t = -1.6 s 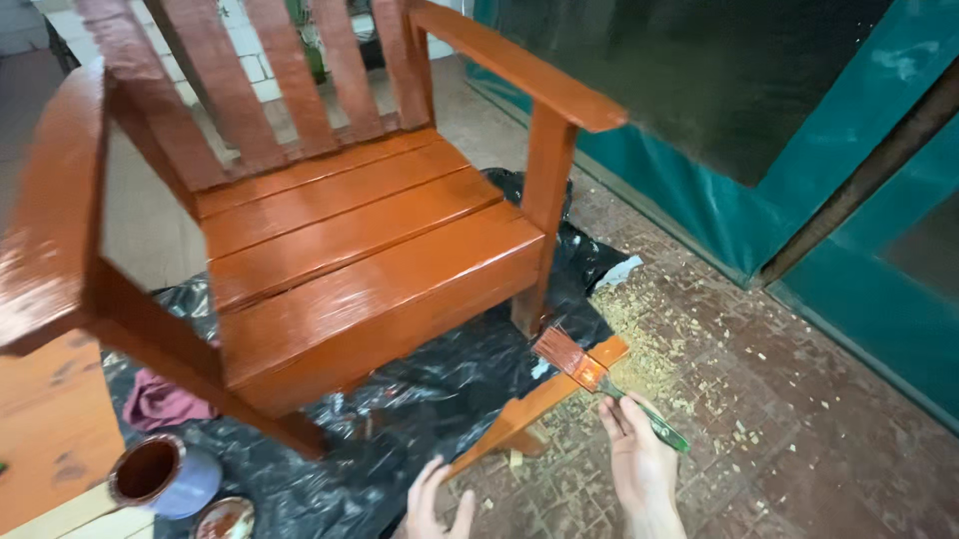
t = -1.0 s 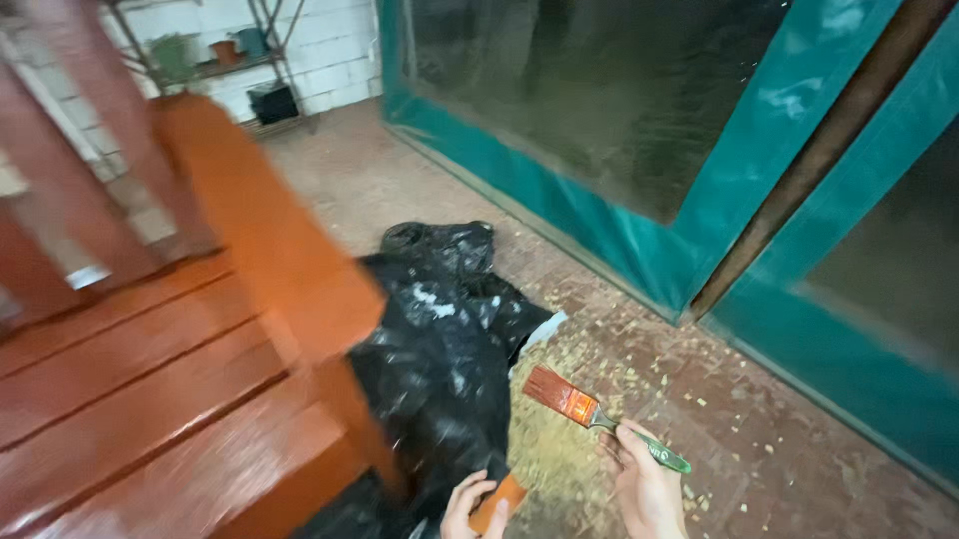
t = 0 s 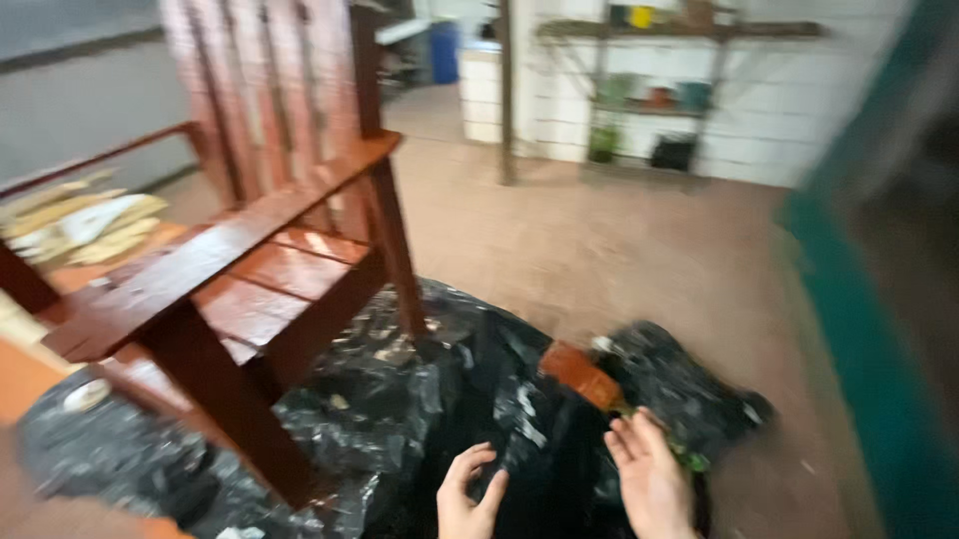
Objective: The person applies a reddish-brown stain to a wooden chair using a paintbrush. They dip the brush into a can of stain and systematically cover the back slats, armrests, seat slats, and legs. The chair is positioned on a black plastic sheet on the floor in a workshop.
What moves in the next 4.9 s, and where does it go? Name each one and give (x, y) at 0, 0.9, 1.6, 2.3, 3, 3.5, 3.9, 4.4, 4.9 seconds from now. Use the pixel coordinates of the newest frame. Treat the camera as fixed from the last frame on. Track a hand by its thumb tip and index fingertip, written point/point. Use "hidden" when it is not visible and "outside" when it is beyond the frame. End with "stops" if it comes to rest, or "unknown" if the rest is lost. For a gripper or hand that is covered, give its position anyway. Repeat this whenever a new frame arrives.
green-handled paintbrush: (619, 404) (624, 188) (568, 140) (458, 118) (367, 101) (295, 104) (249, 99) (202, 76) (174, 19)
left hand: (501, 472)/(494, 457) (536, 288)/(520, 284) (584, 239)/(570, 247) (468, 188)/(459, 193) (417, 183)/(409, 187) (372, 145)/(369, 146) (334, 151)/(331, 151) (294, 152)/(293, 153) (293, 146)/(296, 146)
right hand: (634, 420)/(636, 412) (639, 190)/(635, 191) (575, 133)/(570, 135) unknown

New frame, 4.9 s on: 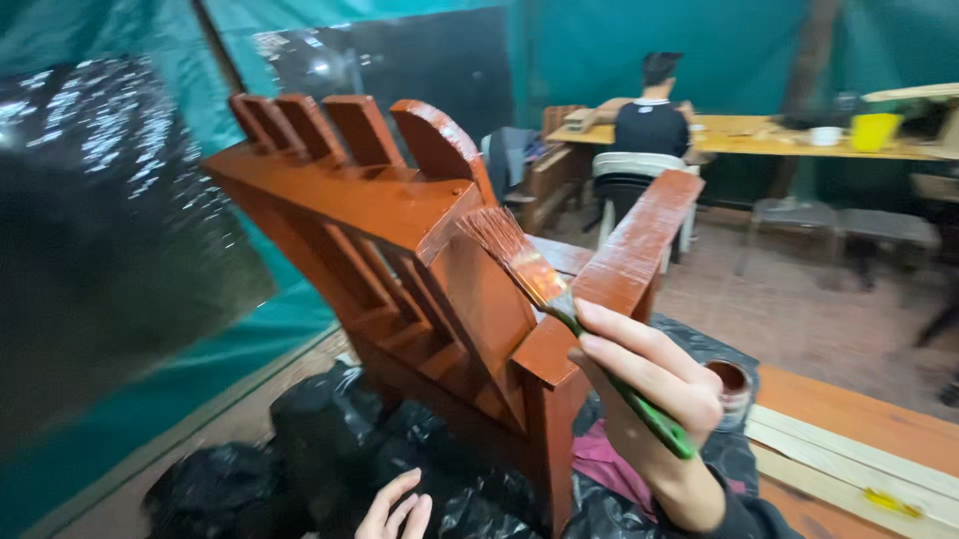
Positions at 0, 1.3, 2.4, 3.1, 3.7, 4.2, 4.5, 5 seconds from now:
green-handled paintbrush: (563, 308) (553, 309) (557, 326) (551, 218) (570, 240) (597, 301) (598, 296) (583, 296)
left hand: (428, 494)/(419, 477) (444, 535)/(435, 518) outside outside outside (503, 499)/(479, 477) (492, 398)/(440, 364) (504, 399)/(437, 355)
right hand: (571, 362)/(579, 348) (579, 359)/(575, 343) (604, 373)/(571, 359) (593, 210)/(584, 204) (624, 233)/(597, 227) (626, 335)/(617, 325) (604, 314)/(612, 306) (596, 304)/(603, 296)

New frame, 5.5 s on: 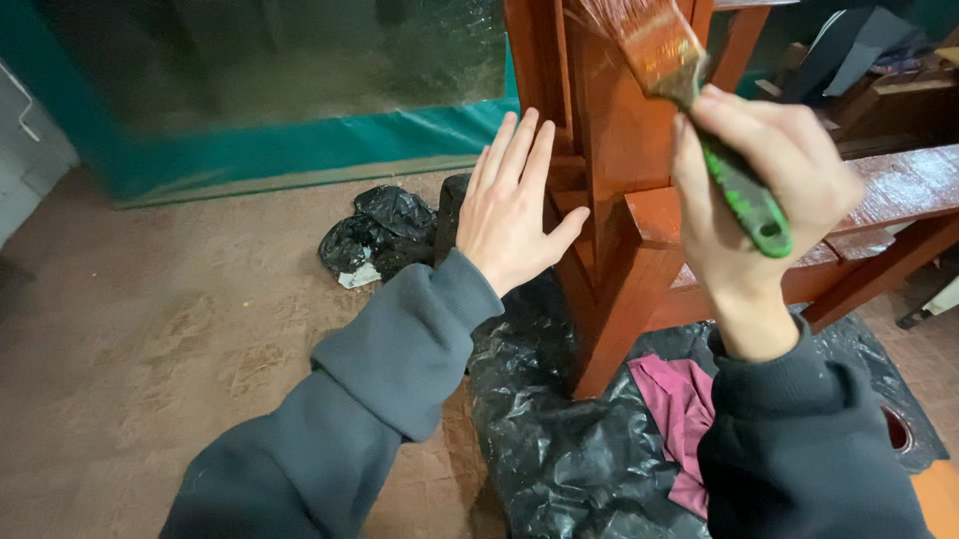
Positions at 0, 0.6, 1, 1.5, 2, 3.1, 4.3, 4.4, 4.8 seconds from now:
green-handled paintbrush: (686, 93) (692, 140) (713, 269) (686, 282) (649, 208) (532, 191) (477, 60) (473, 77) outside
left hand: (579, 210)/(548, 128) (573, 234)/(545, 160) (575, 253)/(550, 184) (577, 275)/(554, 210) (551, 267)/(529, 208) (503, 252)/(512, 219) (484, 200)/(508, 176) stops
right hand: (687, 115)/(702, 109) (698, 155)/(706, 151) (714, 282)/(724, 278) (688, 313)/(695, 310) (632, 253)/(639, 250) (522, 199)/(526, 192) (478, 64)/(473, 50) (475, 77)/(474, 65) outside

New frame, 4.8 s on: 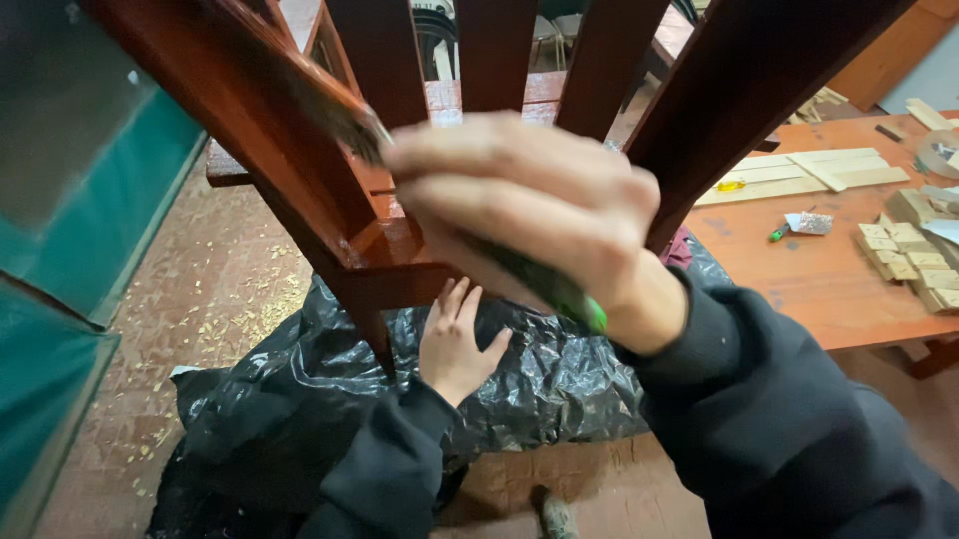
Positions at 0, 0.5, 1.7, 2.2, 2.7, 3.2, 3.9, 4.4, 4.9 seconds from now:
green-handled paintbrush: (382, 153) (758, 124) (271, 364) (166, 308) (57, 340) (49, 329) outside outside (108, 63)
left hand: (506, 328)/(477, 288) (517, 330)/(493, 285) (251, 455)/(190, 441) outside outside outside outside (24, 74)/(70, 51) (173, 32)/(198, 7)
right hand: (431, 211)/(428, 195) (759, 123)/(770, 141) (283, 372)/(288, 369) (184, 324)/(182, 326) (55, 362)/(63, 353) (38, 344)/(45, 341) outside outside (112, 65)/(103, 65)

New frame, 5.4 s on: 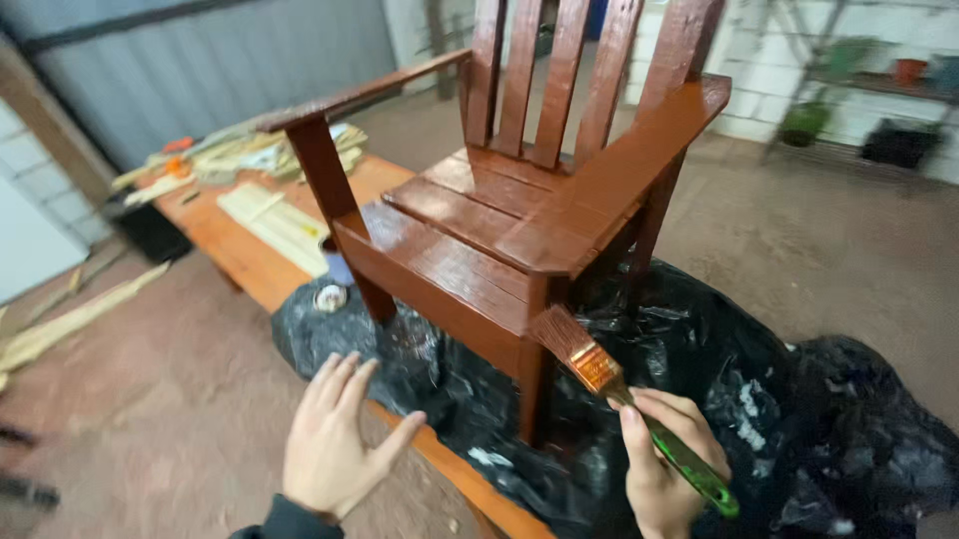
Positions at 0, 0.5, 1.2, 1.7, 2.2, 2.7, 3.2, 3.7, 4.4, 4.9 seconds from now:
green-handled paintbrush: (619, 394) (595, 383) (495, 202) (477, 181) (457, 183) (453, 181) (464, 186) (464, 193) (448, 176) (413, 156)
left hand: (422, 413)/(373, 358) (410, 348)/(395, 303) (414, 257)/(413, 231) (417, 235)/(430, 211) (429, 254)/(440, 231) (422, 242)/(420, 220) (417, 244)/(420, 225) (421, 243)/(425, 222) (418, 240)/(421, 218) (414, 252)/(418, 233)
right hand: (638, 398)/(633, 396) (593, 389)/(602, 389) (490, 204)/(499, 197) (475, 178)/(480, 178) (457, 180)/(461, 181) (452, 178)/(457, 178) (462, 187)/(469, 184) (460, 194)/(461, 190) (447, 174)/(449, 175) (411, 156)/(412, 155)

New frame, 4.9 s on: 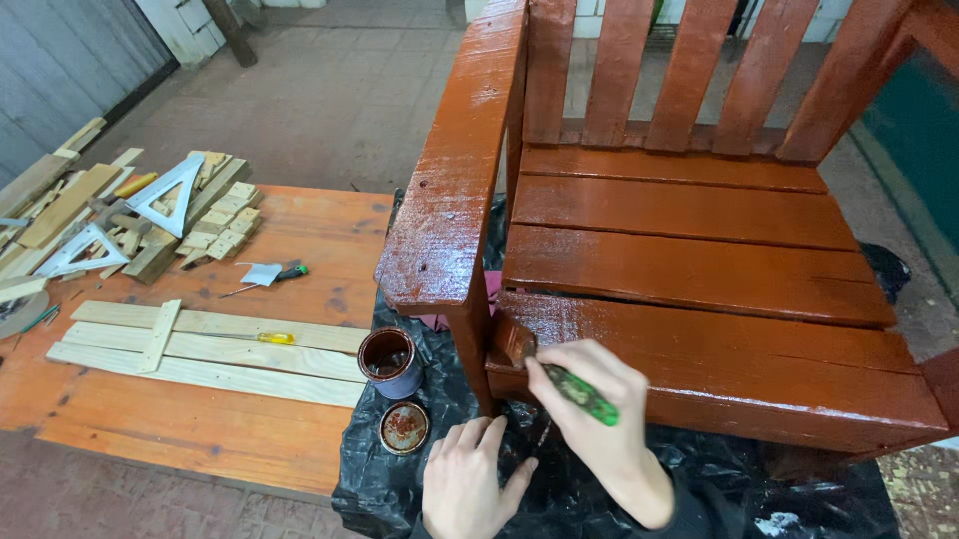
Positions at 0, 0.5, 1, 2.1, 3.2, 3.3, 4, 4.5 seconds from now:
green-handled paintbrush: (541, 365) (562, 374) (582, 365) (648, 370) (754, 367) (708, 362) (760, 417) (851, 439)
left hand: (531, 461)/(502, 419) (546, 462)/(518, 422) (556, 450)/(529, 408) (587, 411)/(560, 368) (616, 406)/(591, 362) (613, 410)/(590, 367) (650, 424)/(630, 377) (645, 424)/(625, 380)
right hand: (533, 366)/(538, 365) (556, 377)/(557, 369) (578, 367)/(579, 358) (651, 361)/(652, 362) (761, 361)/(760, 355) (716, 358)/(709, 344) (766, 407)/(762, 404) (849, 427)/(850, 427)

